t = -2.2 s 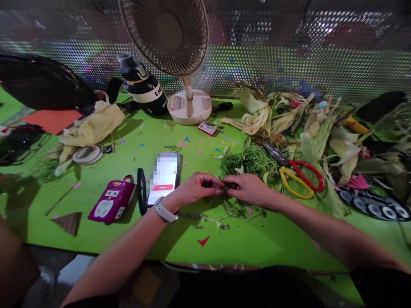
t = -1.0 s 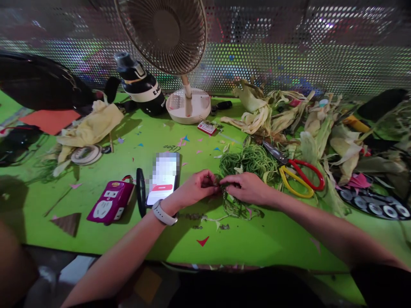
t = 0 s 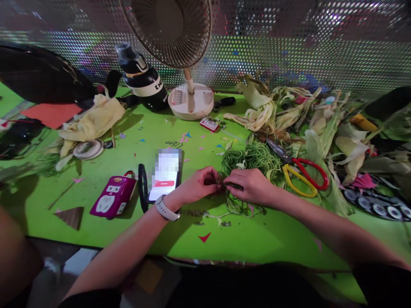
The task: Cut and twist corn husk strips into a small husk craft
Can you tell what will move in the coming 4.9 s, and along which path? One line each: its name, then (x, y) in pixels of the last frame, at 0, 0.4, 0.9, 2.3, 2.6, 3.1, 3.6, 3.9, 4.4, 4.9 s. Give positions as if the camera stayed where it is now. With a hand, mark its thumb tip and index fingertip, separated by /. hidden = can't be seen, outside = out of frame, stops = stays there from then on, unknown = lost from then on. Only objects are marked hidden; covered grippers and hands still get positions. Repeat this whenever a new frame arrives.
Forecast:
left hand: (224, 188)/(218, 182) (224, 189)/(219, 182) (225, 189)/(218, 183) (225, 189)/(219, 184) (225, 189)/(218, 183) (224, 192)/(218, 183) (224, 188)/(216, 182) (219, 186)/(220, 185) (220, 187)/(224, 188) (220, 187)/(225, 190)
right hand: (229, 187)/(223, 185) (229, 186)/(226, 187) (229, 187)/(226, 187) (231, 192)/(232, 193) (230, 194)/(233, 196) (231, 195)/(231, 195) (231, 188)/(223, 186) (232, 186)/(223, 184) (230, 182)/(224, 180) (233, 184)/(228, 185)

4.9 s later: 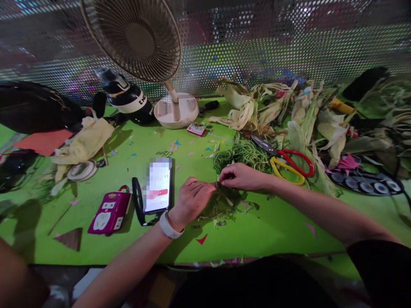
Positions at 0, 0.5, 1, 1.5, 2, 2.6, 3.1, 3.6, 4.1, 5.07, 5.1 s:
left hand: (211, 189)/(216, 191) (213, 191)/(218, 191) (213, 190)/(217, 191) (208, 193)/(211, 192) (211, 181)/(209, 182) (212, 179)/(210, 183) (213, 180)/(210, 187) (213, 182)/(208, 190) (214, 179)/(211, 183) (209, 188)/(212, 184) (209, 188)/(212, 184)
right hand: (224, 184)/(220, 186) (226, 184)/(216, 181) (225, 184)/(219, 186) (234, 185)/(232, 190) (229, 186)/(227, 187) (232, 187)/(231, 189) (231, 190)/(230, 192) (234, 191)/(232, 193) (228, 182)/(229, 184) (216, 183)/(214, 184) (216, 182)/(215, 183)

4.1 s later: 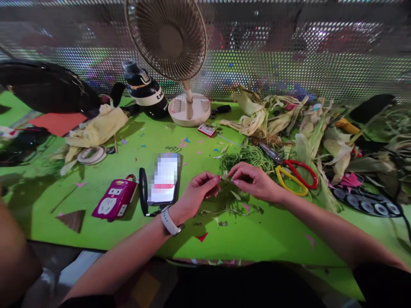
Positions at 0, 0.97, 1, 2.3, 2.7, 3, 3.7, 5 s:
small tied corn husk craft: (225, 179) (219, 182) (219, 182) (221, 184) (224, 189) stops
left hand: (221, 179)/(217, 182) (215, 187)/(217, 184) (215, 187)/(217, 184) (215, 186)/(217, 185) (216, 186)/(217, 186) (215, 187)/(219, 183) (219, 190)/(218, 187) (215, 191)/(217, 193)
right hand: (235, 183)/(235, 185) (222, 183)/(220, 184) (222, 182)/(220, 183) (225, 182)/(219, 178) (224, 186)/(220, 185) (226, 184)/(223, 185) (227, 184)/(224, 185) (232, 182)/(229, 184)

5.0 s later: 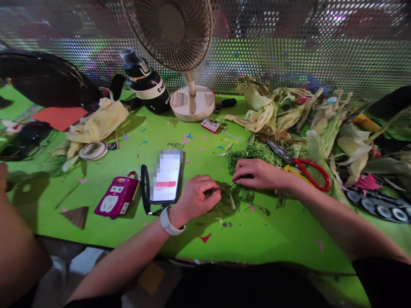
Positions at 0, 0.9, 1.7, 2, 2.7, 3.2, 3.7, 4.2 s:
small tied corn husk craft: (231, 190) (235, 195) (231, 186) (231, 184) (232, 186) (232, 187) (235, 198) (234, 190)
left hand: (219, 190)/(220, 193) (230, 201)/(234, 204) (230, 190)/(223, 189) (228, 191)/(223, 197) (233, 193)/(227, 197) (235, 197)/(226, 200) (228, 211)/(222, 217) (222, 188)/(224, 188)
right hand: (237, 182)/(233, 184) (231, 170)/(233, 173) (236, 163)/(239, 167) (237, 162)/(241, 167) (236, 167)/(240, 169) (237, 166)/(241, 169) (234, 167)/(237, 172) (238, 167)/(240, 172)

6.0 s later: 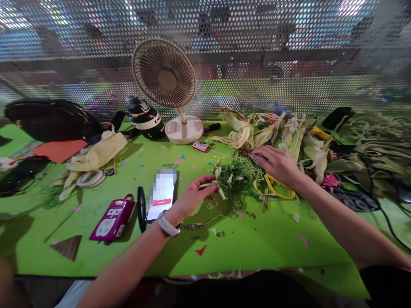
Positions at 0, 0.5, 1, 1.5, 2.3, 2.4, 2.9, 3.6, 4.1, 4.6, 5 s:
red and yellow handled scissors: (271, 175) (273, 174) (296, 180) (255, 178) (251, 181) (252, 181) (251, 182) (251, 183) (252, 183) (257, 190) (252, 187)
small tied corn husk craft: (217, 182) (213, 176) (210, 173) (211, 175) (214, 176) (214, 176) (217, 178) (216, 178) stops
left hand: (219, 186)/(217, 180) (214, 180)/(213, 176) (211, 178)/(211, 172) (211, 180)/(212, 174) (213, 181)/(214, 176) stops
right hand: (255, 157)/(250, 156) (282, 185)/(280, 178) (286, 188)/(289, 179) (255, 185)/(260, 172) (252, 188)/(257, 176) (252, 188)/(257, 176) (251, 189)/(256, 177) (252, 190)/(256, 180) (252, 191)/(257, 182) (252, 199)/(255, 190) (249, 196)/(253, 184)

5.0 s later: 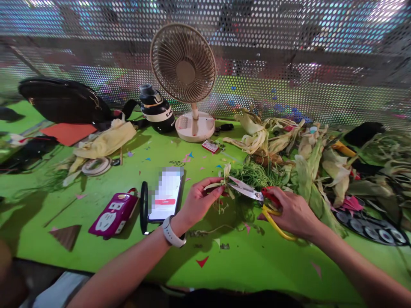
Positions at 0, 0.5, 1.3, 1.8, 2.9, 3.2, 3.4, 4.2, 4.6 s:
red and yellow handled scissors: (265, 199) (265, 199) (265, 199) hidden (263, 191) (255, 200) stops
small tied corn husk craft: (225, 182) (226, 184) (226, 185) (226, 186) (220, 179) (218, 179) (219, 182) stops
left hand: (225, 189)/(225, 181) (225, 192)/(226, 184) (225, 193)/(227, 185) (226, 191)/(224, 187) (220, 183)/(220, 183) (218, 182)/(218, 182) (221, 185)/(221, 185) stops

